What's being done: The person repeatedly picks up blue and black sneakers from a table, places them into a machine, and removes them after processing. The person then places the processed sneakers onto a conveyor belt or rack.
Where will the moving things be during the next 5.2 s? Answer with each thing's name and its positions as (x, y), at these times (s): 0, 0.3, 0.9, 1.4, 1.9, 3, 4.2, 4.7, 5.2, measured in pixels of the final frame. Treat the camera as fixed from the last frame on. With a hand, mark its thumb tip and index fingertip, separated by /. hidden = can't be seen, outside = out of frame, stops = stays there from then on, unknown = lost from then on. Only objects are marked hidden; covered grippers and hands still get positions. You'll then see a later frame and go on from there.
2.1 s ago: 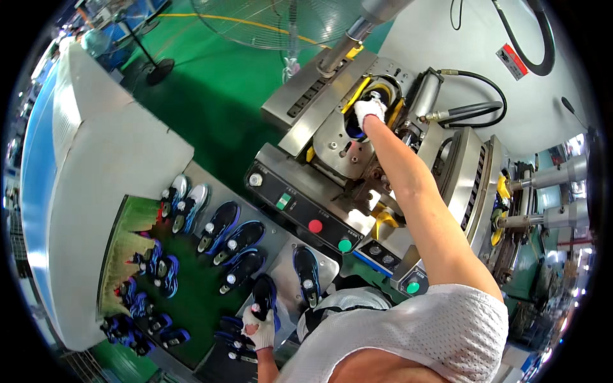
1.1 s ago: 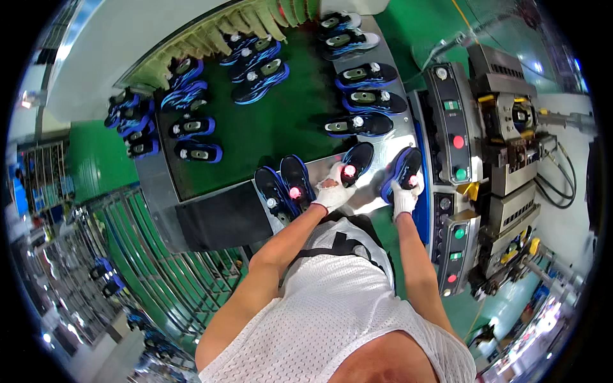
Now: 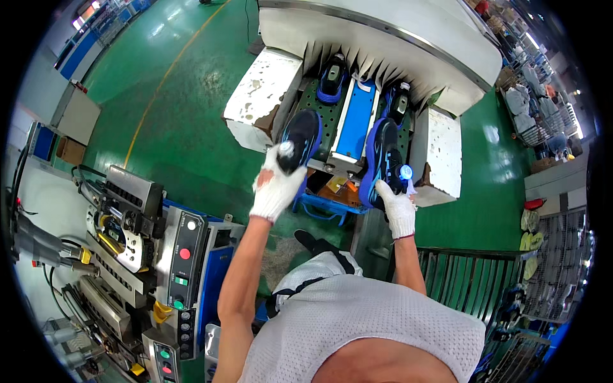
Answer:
black and blue sneaker: (299, 144) (313, 116) (302, 127) hidden hidden hidden hidden hidden hidden
black and blue sneaker: (384, 161) (384, 158) (368, 148) hidden hidden hidden hidden hidden hidden
black and blue sneaker: outside outside outside outside outside (173, 295) (126, 211) (108, 208) hidden
black and blue sneaker: hidden hidden hidden hidden hidden (91, 263) (187, 336) (246, 355) (244, 353)
left hand: (300, 171)/(278, 151) (318, 133)/(298, 116) (289, 170)/(261, 153) (288, 381)/outside outside (132, 308)/(116, 306) (210, 347)/(206, 349) (246, 340)/(254, 350) outside
right hand: (373, 184)/(395, 177) (375, 169)/(401, 158) (363, 162)/(400, 135) (250, 278)/(240, 272) (247, 286)/(238, 276) (188, 297)/(182, 284) (116, 219)/(120, 205) (112, 226)/(103, 207) (191, 286)/(165, 291)

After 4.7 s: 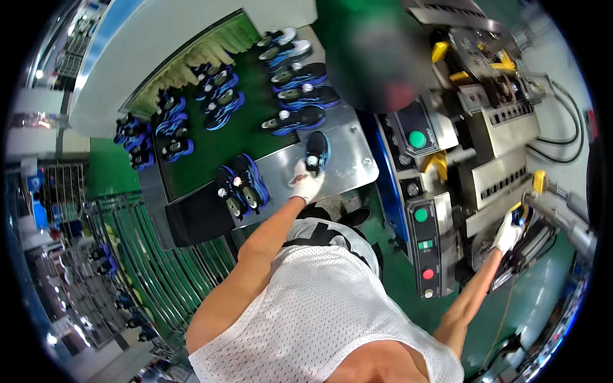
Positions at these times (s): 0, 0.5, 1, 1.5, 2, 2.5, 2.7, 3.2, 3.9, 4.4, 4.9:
black and blue sneaker: hidden hidden hidden hidden hidden hidden (495, 73) (499, 82) (497, 72) (320, 99) (294, 155)
black and blue sneaker: (518, 215) hidden hidden hidden hidden hidden hidden (545, 242) hidden hidden hidden
black and blue sneaker: (226, 103) (232, 97) (238, 114) (306, 151) (376, 212) (389, 220) (411, 219) (477, 212) (484, 186) (478, 86) (481, 79)
black and blue sneaker: (295, 120) (295, 120) (295, 120) (295, 120) (322, 118) (332, 99) stops
left hand: (327, 173)/(310, 158) (233, 105)/(217, 107) (231, 112)/(227, 109) (301, 144)/(309, 117) (312, 128)/(314, 107) (325, 107)/(321, 83) (345, 98)/(343, 74) (472, 85)/(475, 70) (487, 66)/(488, 43) (307, 118)/(299, 93) (300, 172)/(284, 156)
right hand: (511, 219)/(522, 229) (414, 222)/(441, 203) (332, 198)/(354, 180) (308, 168)/(322, 159) (368, 235)/(374, 223) (375, 251)/(387, 239) (395, 253)/(398, 233) (457, 244)/(454, 209) (466, 208)/(467, 201) (480, 77)/(488, 84) (480, 73)/(482, 73)

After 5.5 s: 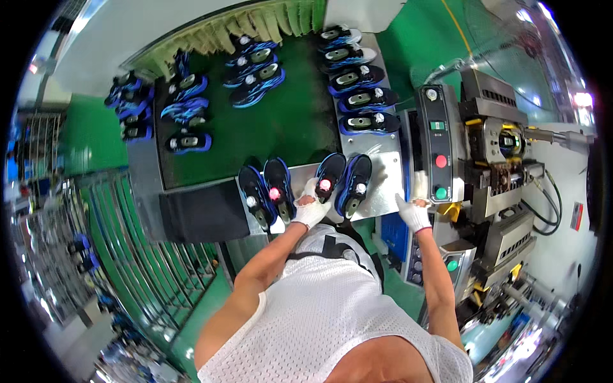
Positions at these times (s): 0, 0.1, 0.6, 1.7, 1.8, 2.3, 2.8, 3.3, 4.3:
black and blue sneaker: (329, 176) (328, 177) (363, 194) outside outside stops
black and blue sneaker: (354, 185) (354, 185) (372, 217) outside outside stops
black and blue sneaker: (189, 143) (189, 143) (189, 143) (189, 143) (189, 143) (189, 143) (193, 149) (207, 146) (430, 329)
left hand: (330, 200)/(317, 181) (327, 197)/(309, 185) (338, 200)/(324, 186) outside/(357, 380) (346, 382)/(362, 382) (310, 171)/(309, 152) (188, 145)/(170, 145) (200, 143)/(196, 140) (484, 274)/(492, 257)
right hand: (394, 197)/(416, 176) (358, 202)/(383, 184) (366, 223)/(359, 230) outside outside (393, 332)/(420, 317) (264, 140)/(270, 66) (299, 206)/(316, 172) (420, 337)/(421, 330)

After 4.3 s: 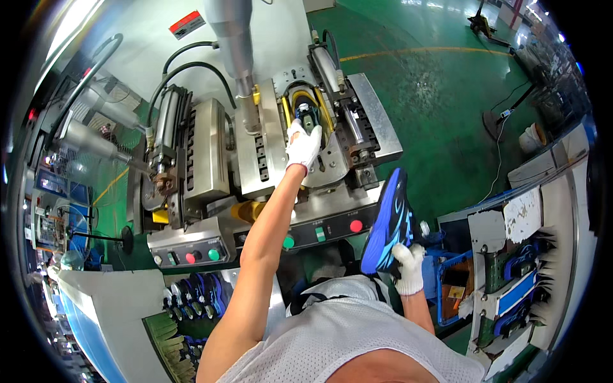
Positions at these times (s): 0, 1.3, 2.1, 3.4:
black and blue sneaker: (306, 115) (256, 301) (264, 294) (487, 312)
black and blue sneaker: (390, 223) (331, 89) hidden hidden
black and blue sneaker: (274, 350) (274, 350) (273, 352) (427, 261)
left hand: (318, 129)/(296, 122) (263, 301)/(251, 307) (271, 353)/(262, 359) (417, 290)/(415, 250)
right hand: (394, 248)/(391, 240) (319, 103)/(328, 95) (277, 297)/(264, 274) (481, 328)/(489, 319)

